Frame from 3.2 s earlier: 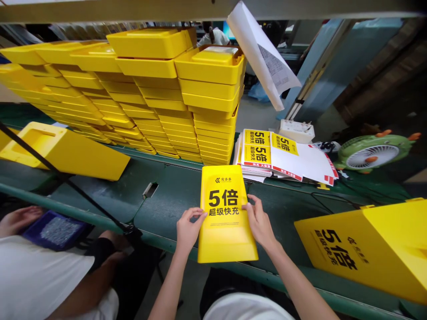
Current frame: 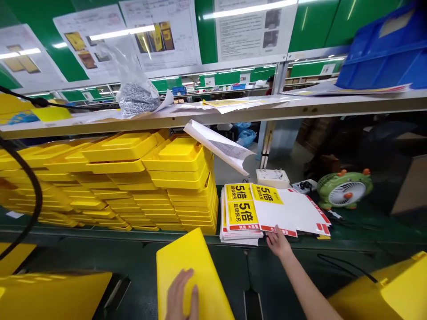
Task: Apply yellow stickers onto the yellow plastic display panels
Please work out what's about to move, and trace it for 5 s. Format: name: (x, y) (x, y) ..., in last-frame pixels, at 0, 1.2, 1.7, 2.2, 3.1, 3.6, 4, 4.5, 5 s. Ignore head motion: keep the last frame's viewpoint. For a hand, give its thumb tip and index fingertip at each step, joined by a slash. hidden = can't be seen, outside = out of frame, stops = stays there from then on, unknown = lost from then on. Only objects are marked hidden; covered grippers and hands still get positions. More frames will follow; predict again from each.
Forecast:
yellow printed sticker: (267, 194) hidden (191, 262) (106, 316) (194, 301) (194, 297) stops
white backing sheet with red strip: (274, 210) (310, 270) (269, 225) (289, 212) stops
right hand: (272, 223)/(274, 228) outside/(260, 310) (305, 224)/(304, 231) (270, 231)/(272, 226) (215, 310)/(216, 282) (215, 306)/(217, 288) (215, 302)/(217, 286) (214, 300)/(217, 285) (214, 299)/(216, 285)

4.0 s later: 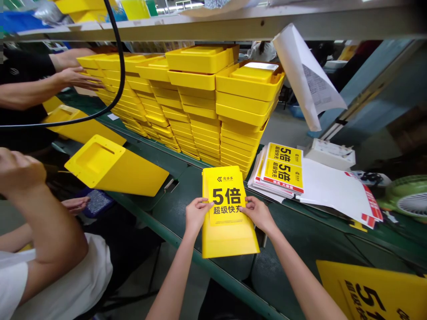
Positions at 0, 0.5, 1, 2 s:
left hand: (214, 203)/(208, 202) (214, 202)/(208, 201) (215, 201)/(208, 201) (243, 211)/(245, 185)
right hand: (241, 208)/(244, 202) (240, 207)/(244, 201) (240, 206)/(243, 201) (252, 234)/(252, 222)

